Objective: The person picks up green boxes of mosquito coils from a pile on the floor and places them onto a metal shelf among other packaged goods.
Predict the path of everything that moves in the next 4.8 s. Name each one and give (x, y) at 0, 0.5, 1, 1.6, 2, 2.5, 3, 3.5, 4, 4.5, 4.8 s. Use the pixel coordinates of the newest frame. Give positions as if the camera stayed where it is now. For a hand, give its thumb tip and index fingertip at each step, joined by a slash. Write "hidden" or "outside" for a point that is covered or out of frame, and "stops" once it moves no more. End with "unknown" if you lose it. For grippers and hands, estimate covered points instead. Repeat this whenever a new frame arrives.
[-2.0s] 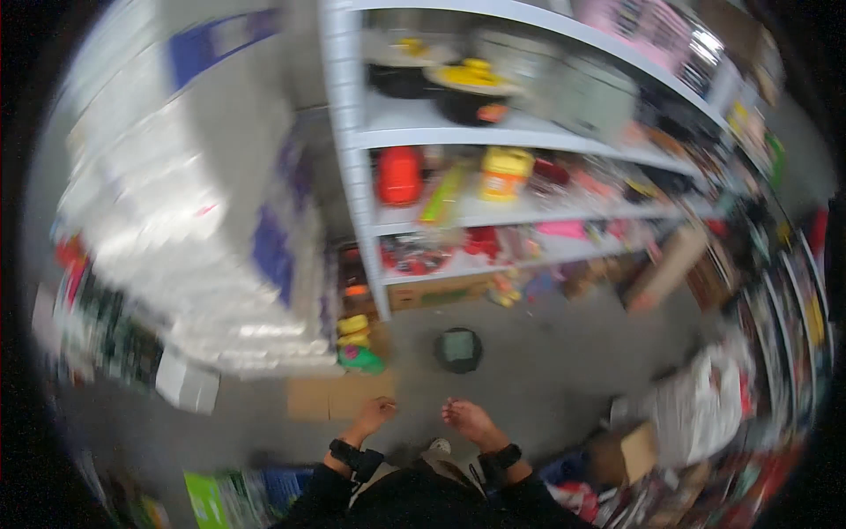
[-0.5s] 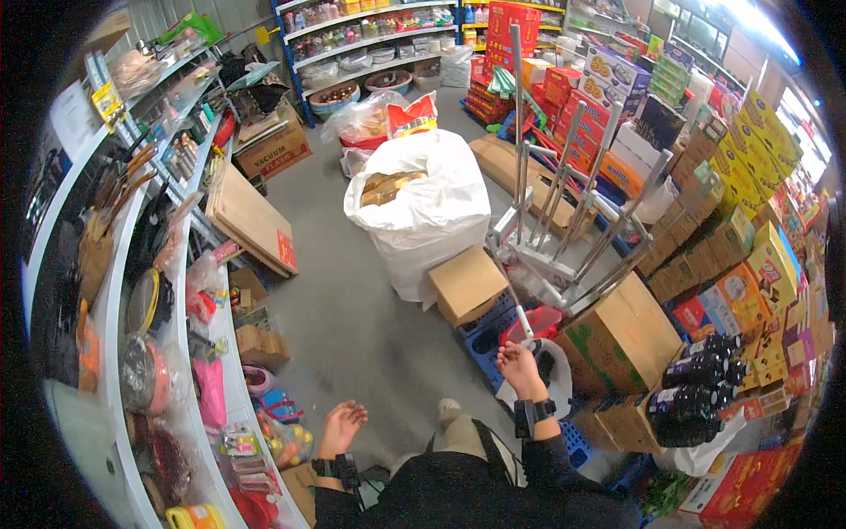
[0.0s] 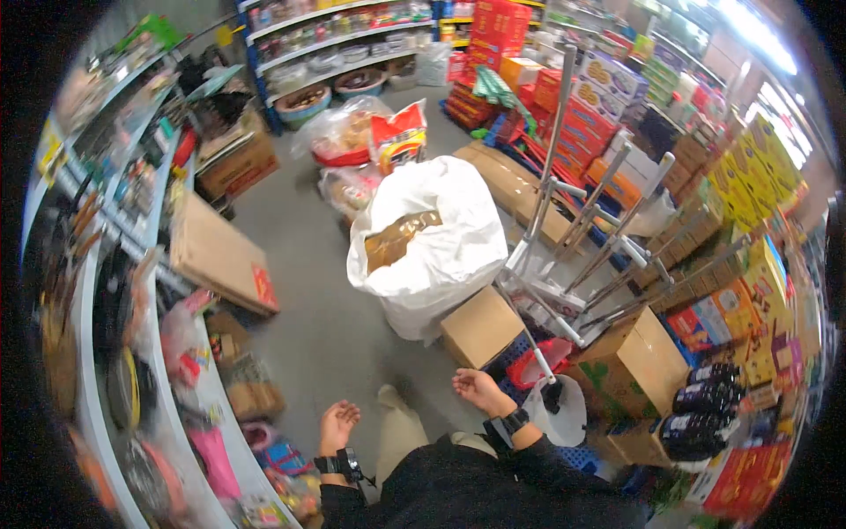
left hand: (340, 407)/(345, 404) (347, 275)/(354, 270) (385, 259)/(389, 265) (246, 216)/(252, 216) (233, 200)/(235, 201) (219, 159)/(222, 158) (226, 132)/(229, 132) (238, 106)/(241, 105) (261, 83)/(262, 83) (307, 62)/(309, 63) (327, 51)/(328, 52)
right hand: (463, 370)/(457, 373) (463, 318)/(458, 319) (428, 247)/(422, 246) (327, 178)/(326, 176) (318, 156)/(317, 154) (289, 110)/(288, 109) (277, 103)/(277, 103) (273, 86)/(271, 86) (307, 61)/(307, 61) (333, 66)/(332, 65) (343, 51)/(343, 51)

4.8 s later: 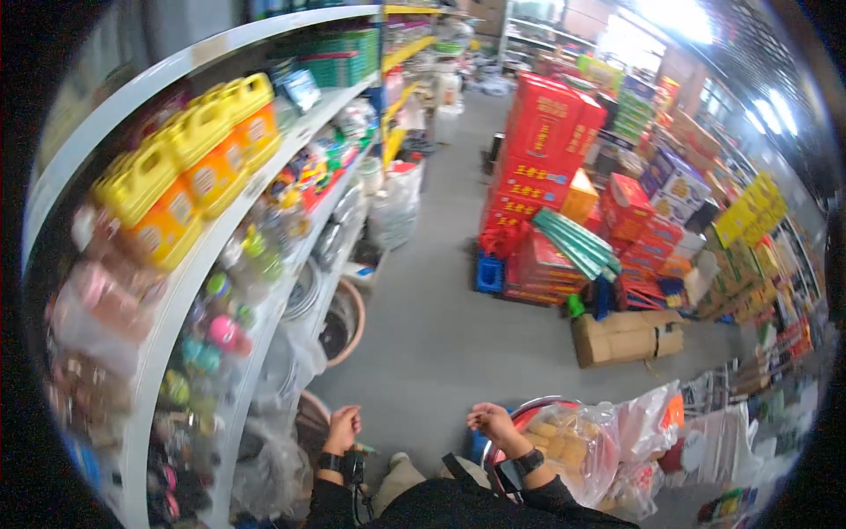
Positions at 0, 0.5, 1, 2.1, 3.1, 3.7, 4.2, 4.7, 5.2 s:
left hand: (356, 409)/(359, 409) (440, 319)/(443, 321) (491, 248)/(496, 250) (557, 211)/(560, 214) (573, 247)/(573, 248) (580, 270)/(580, 273) (573, 254)/(571, 257) (577, 242)/(570, 248) (580, 246)/(579, 251)
right hand: (481, 414)/(476, 413) (538, 335)/(536, 333) (570, 292)/(568, 287) (624, 229)/(624, 230) (608, 253)/(609, 254) (610, 246)/(614, 251) (618, 258)/(614, 264) (601, 249)/(602, 251) (597, 257)/(596, 256)

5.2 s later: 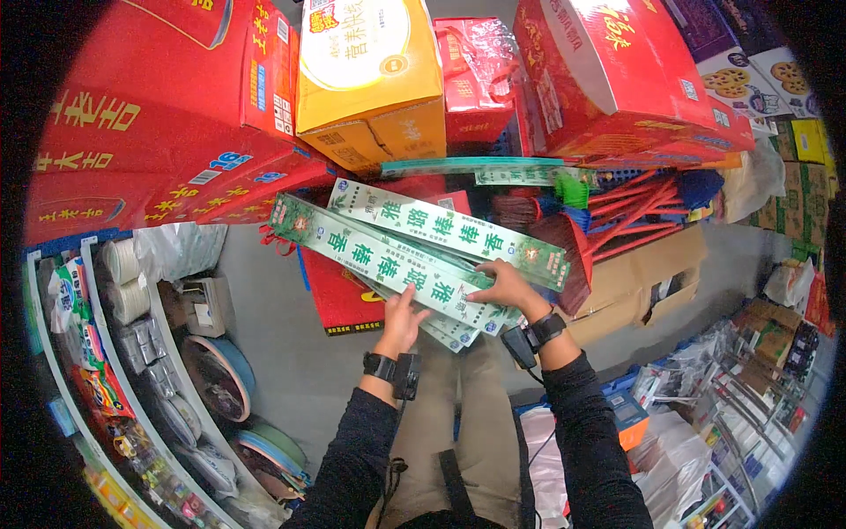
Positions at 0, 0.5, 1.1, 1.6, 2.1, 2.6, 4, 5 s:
bundle of long green mosquito incense boxes: (393, 267) (358, 289) (364, 289) (377, 277) (362, 315) (352, 335) (273, 408) outside
left hand: (411, 285)/(416, 283) (378, 324)/(384, 306) (396, 311)/(392, 295) (402, 294)/(407, 279) (380, 346)/(383, 328) (351, 350)/(356, 333) (334, 441)/(333, 420) outside/(179, 526)
right hand: (472, 299)/(480, 269) (445, 361)/(447, 330) (509, 278)/(513, 271) (470, 324)/(479, 289) (460, 387)/(461, 343) (457, 367)/(460, 337) (389, 459)/(344, 399) (193, 441)/(184, 410)

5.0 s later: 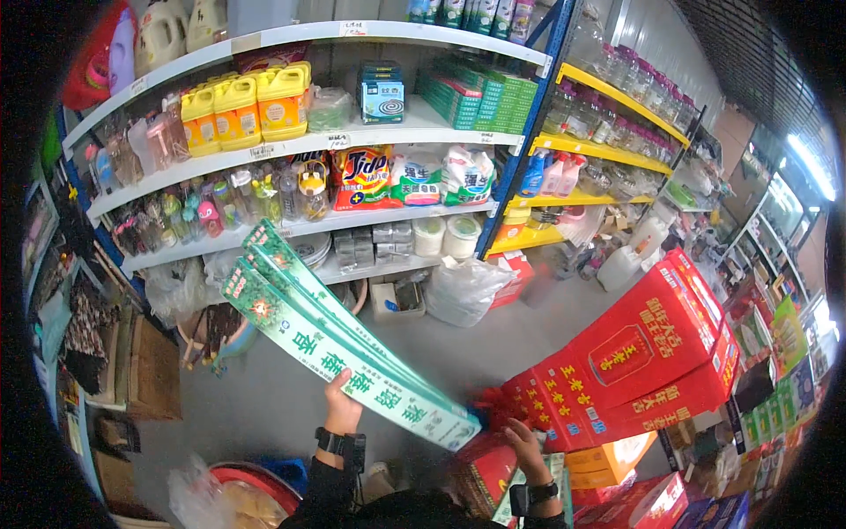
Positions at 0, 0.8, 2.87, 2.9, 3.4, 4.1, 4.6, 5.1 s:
bundle of long green mosquito incense boxes: (344, 350) (399, 204) (438, 135) (437, 134) (428, 112) (451, 101) (443, 101) (442, 99)
left hand: (349, 373)/(348, 348) (414, 227)/(402, 222) (390, 205)/(371, 203) (392, 200)/(374, 198) (398, 165)/(389, 162) (440, 142)/(431, 141) (437, 134)/(428, 135) (437, 133)/(439, 139)
right hand: (504, 436)/(507, 421) (466, 247)/(445, 239) (435, 116)/(425, 122) (435, 114)/(425, 120) (430, 106)/(421, 110) (471, 107)/(473, 99) (469, 105)/(471, 102) (483, 128)/(479, 119)

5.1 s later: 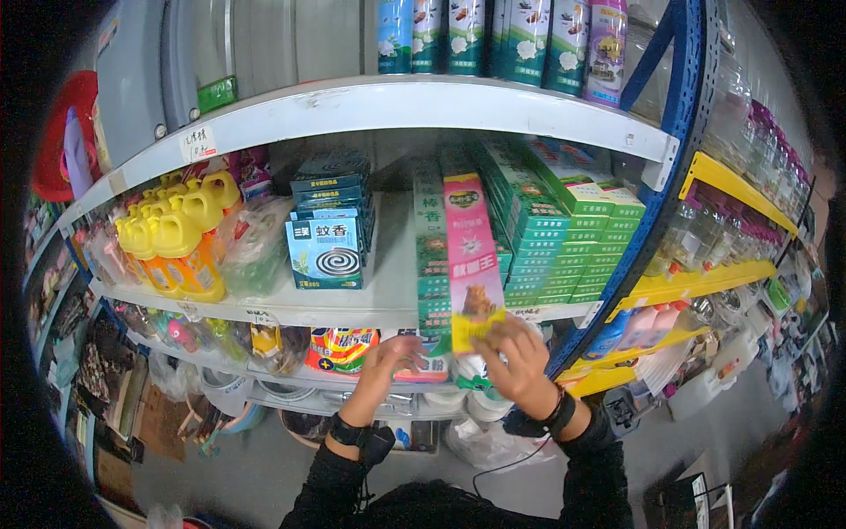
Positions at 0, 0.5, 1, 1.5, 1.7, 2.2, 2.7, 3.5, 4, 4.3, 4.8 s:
bundle of long green mosquito incense boxes: (432, 251) (432, 251) (432, 251) (432, 251) (432, 251) (432, 251) (436, 237) (418, 236) (438, 278) stops
long pink box with yellow ends: (472, 258) (367, 298) (268, 313) (250, 247) stops
long green mosquito incense box: hidden hidden hidden hidden hidden hidden hidden hidden (436, 210) (468, 196) (514, 186)
long green mosquito incense box: hidden hidden hidden hidden hidden hidden hidden hidden (436, 232) (466, 218) (510, 208)
left hand: (399, 344)/(416, 338) (383, 375)/(377, 339) (294, 350)/(290, 339) (230, 273)/(235, 264) (214, 303)/(230, 290) (380, 307)/(386, 299) (424, 263)/(426, 280) (399, 274)/(410, 270) (414, 268)/(424, 252) (439, 241)/(453, 234) (486, 207)/(502, 208)
right hand: (490, 355)/(479, 342) (442, 415)/(433, 413) (476, 396)/(478, 384) (484, 409)/(485, 394) (484, 409)/(486, 392) (476, 356)/(477, 335) (450, 316)/(461, 294) (439, 282)/(430, 292) (460, 284)/(459, 275) (474, 272)/(490, 249) (522, 247)/(531, 226)

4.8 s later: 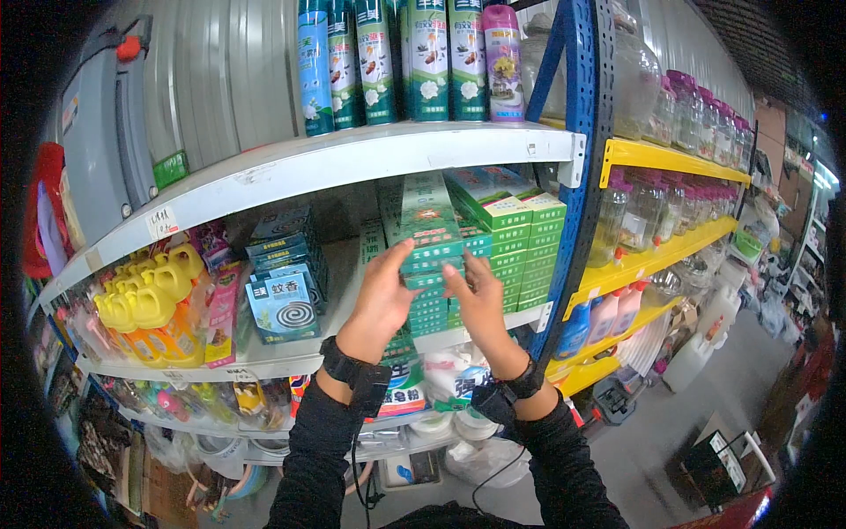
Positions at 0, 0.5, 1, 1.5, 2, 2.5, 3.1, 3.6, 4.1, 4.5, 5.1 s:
long green mosquito incense box: (428, 218) (447, 210) (445, 212) (445, 214) (449, 198) stops
long green mosquito incense box: (428, 238) (445, 226) (442, 228) (368, 270) (345, 310) (347, 320) (357, 317) (359, 306) (391, 264) (408, 244) (406, 238)
left hand: (405, 242)/(421, 240) (446, 225)/(448, 236) (440, 222)/(443, 236) (331, 334)/(347, 328) (320, 402)/(330, 390) (322, 408)/(330, 397) (340, 414)/(341, 400) (347, 402)/(349, 392) (382, 322)/(389, 315) (390, 262)/(395, 274) (424, 285)/(395, 263)
right hand: (445, 269)/(455, 250) (483, 251)/(489, 236) (471, 259)/(488, 229) (463, 270)/(472, 238) (466, 238)/(468, 211) (457, 235)/(458, 212) (452, 238)/(445, 223) (450, 231)/(445, 211) (484, 261)/(481, 244) (501, 292)/(496, 277) (458, 316)/(451, 289)

